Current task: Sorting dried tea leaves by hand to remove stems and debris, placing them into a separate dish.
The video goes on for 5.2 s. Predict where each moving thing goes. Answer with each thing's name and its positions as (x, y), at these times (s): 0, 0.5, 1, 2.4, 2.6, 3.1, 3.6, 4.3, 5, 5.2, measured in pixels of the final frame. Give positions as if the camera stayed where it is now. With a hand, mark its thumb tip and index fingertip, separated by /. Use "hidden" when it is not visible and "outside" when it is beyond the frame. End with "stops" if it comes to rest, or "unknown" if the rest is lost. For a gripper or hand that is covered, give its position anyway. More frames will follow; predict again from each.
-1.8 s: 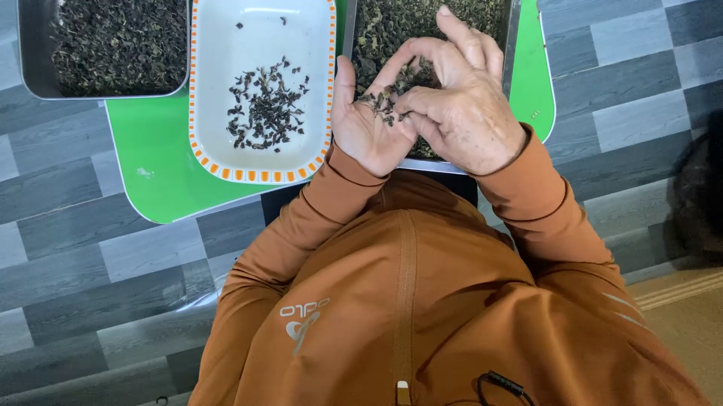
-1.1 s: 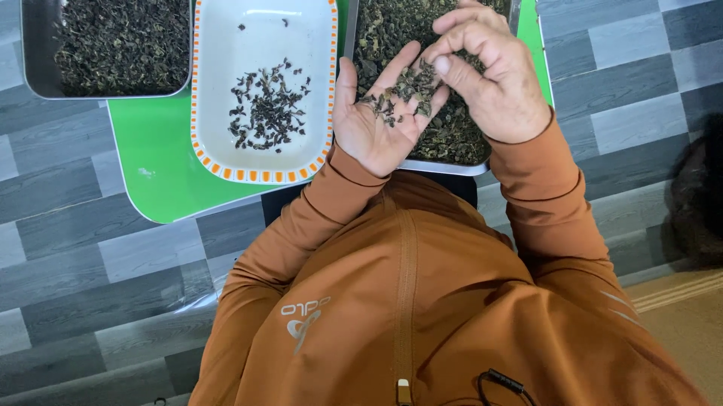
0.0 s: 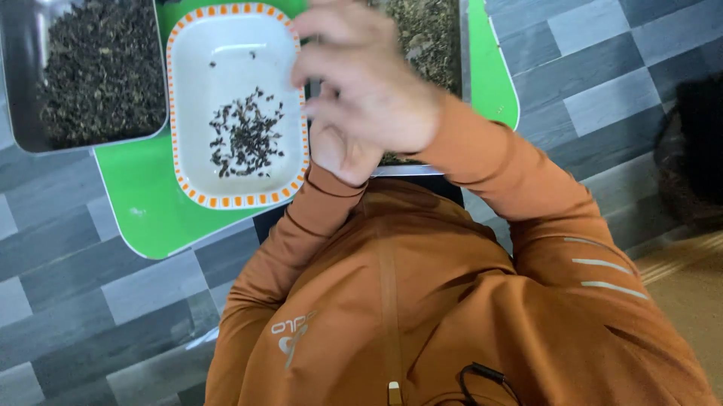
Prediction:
handful of dried tea leaves: (379, 90) (382, 75) (384, 88) (386, 102) (383, 101) (366, 104) (378, 107) (376, 106) (381, 103) (376, 97)
left hand: (332, 92)/(343, 73) (359, 57)/(385, 27) (352, 55)/(396, 25) (355, 60)/(410, 33) (353, 60)/(397, 39) (335, 62)/(371, 49) (347, 60)/(398, 39) (344, 61)/(394, 39) (345, 60)/(400, 35) (346, 61)/(401, 35)
right hand: (306, 114)/(305, 82) (417, 105)/(424, 52) (390, 118)/(396, 75) (402, 84)/(395, 76) (392, 71)/(381, 68) (353, 42)/(346, 39) (394, 94)/(387, 91) (420, 49)/(411, 49) (390, 90)/(398, 82) (375, 160)/(367, 128)

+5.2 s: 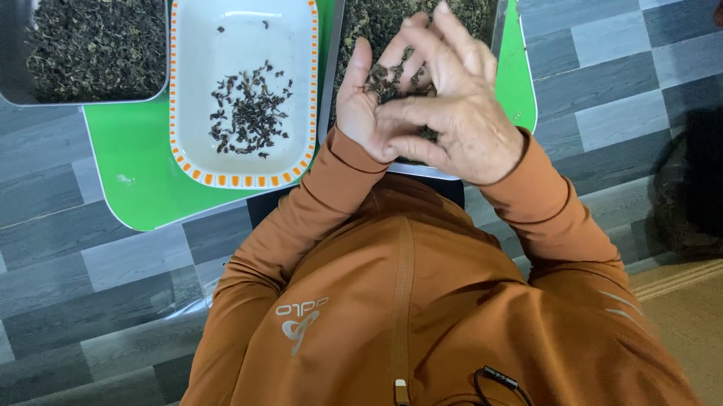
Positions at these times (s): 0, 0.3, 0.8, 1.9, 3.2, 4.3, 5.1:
handful of dried tea leaves: (390, 83) (400, 85) (391, 86) (388, 98) (392, 93) (387, 77) (398, 76)
left hand: (361, 41)/(423, 19) (360, 37)/(421, 12) (362, 40)/(422, 21) (359, 51)/(419, 32) (354, 53)/(403, 27) (352, 45)/(390, 12) (357, 51)/(408, 24)
right hand: (385, 150)/(380, 116) (405, 114)/(414, 63) (399, 93)/(396, 84) (408, 88)/(399, 94) (421, 69)/(427, 70) (378, 175)/(376, 117) (413, 100)/(416, 101)

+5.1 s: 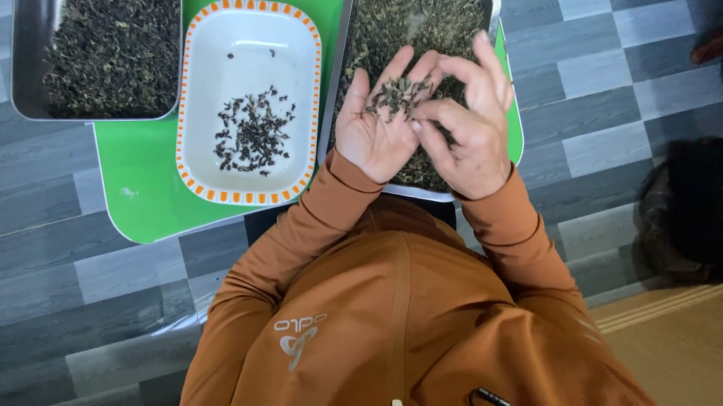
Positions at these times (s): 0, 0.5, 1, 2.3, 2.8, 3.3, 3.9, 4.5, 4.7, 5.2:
handful of dried tea leaves: (398, 97) (388, 99) (390, 96) (384, 96) (398, 98) (405, 99) (403, 96) (394, 111) (389, 119) (392, 121)
small tea stem: hidden hidden hidden hidden (418, 33) (304, 62) hidden hidden hidden hidden
left hand: (360, 72)/(408, 50) (360, 73)/(410, 55) (358, 67)/(409, 51) (358, 63)/(411, 45) (376, 72)/(405, 54) (388, 66)/(404, 68) (374, 67)/(414, 47) (359, 75)/(408, 53) (362, 72)/(413, 53) (356, 76)/(408, 57)
right hand: (412, 120)/(416, 121) (405, 115)/(401, 102) (406, 108)/(401, 108) (399, 91)/(397, 95) (429, 30)/(422, 30) (315, 59)/(314, 52) (442, 82)/(426, 69) (413, 105)/(398, 92) (390, 115)/(376, 104) (395, 98)/(395, 94)

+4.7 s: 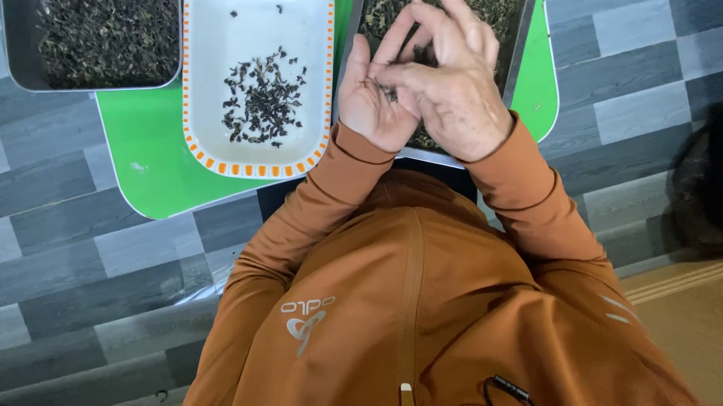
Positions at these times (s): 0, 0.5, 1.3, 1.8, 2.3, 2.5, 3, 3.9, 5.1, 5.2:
handful of dried tea leaves: (390, 90) (393, 92) (397, 92) (394, 96) (405, 94) (400, 89) (402, 87) (404, 91) stops
left hand: (359, 37)/(415, 13) (354, 43)/(409, 19) (354, 47)/(411, 25) (349, 44)/(410, 17) (355, 47)/(413, 26) (347, 47)/(407, 23) (362, 43)/(408, 17) (397, 57)/(403, 28) (398, 58)/(401, 45) (399, 59)/(402, 44)
right hand: (389, 85)/(373, 73) (393, 66)/(393, 60) (406, 76)/(391, 61) (393, 92)/(392, 85) (414, 66)/(409, 61) (429, 50)/(413, 26) (415, 50)/(406, 61) (408, 35)/(402, 32) (424, 49)/(416, 55) (425, 49)/(419, 53)

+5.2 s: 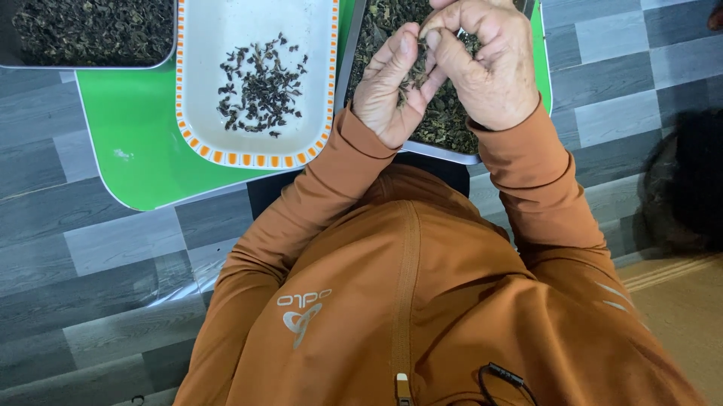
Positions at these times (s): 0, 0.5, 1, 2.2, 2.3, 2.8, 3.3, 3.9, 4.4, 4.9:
handful of dried tea leaves: (413, 79) (413, 77) (415, 80) (411, 72) (407, 65) (405, 71) (409, 69) (409, 64) (409, 67) (402, 68)
left hand: (405, 47)/(410, 31) (403, 44)/(417, 22) (410, 48)/(416, 31) (416, 42)/(415, 16) (401, 28)/outside (340, 20)/outside (340, 22)/(427, 3) (338, 24)/(429, 7) stops
right hand: (436, 36)/(430, 40) (437, 29)/(430, 32) (434, 44)/(428, 43) (449, 35)/(449, 33) (435, 71)/(442, 66) (411, 108)/(427, 43) (430, 69)/(415, 52) (437, 82)/(429, 93) (431, 89)/(421, 79) (427, 75)/(418, 63)

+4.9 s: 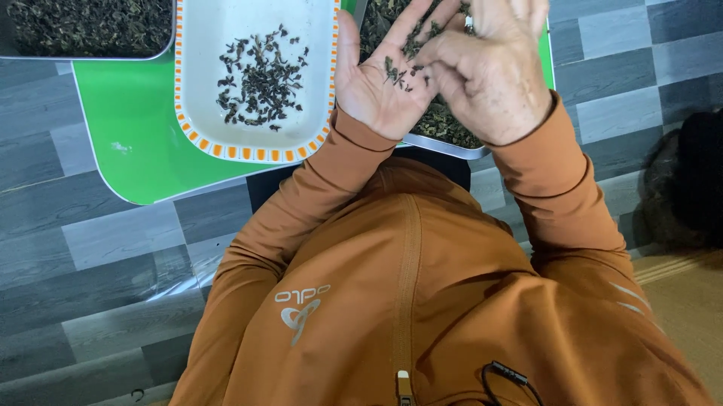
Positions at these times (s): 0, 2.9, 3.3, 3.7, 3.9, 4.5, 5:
left hand: (340, 16)/outside (401, 19)/(413, 7) (420, 3)/outside (436, 49)/outside (429, 55)/outside (353, 50)/outside (350, 55)/outside

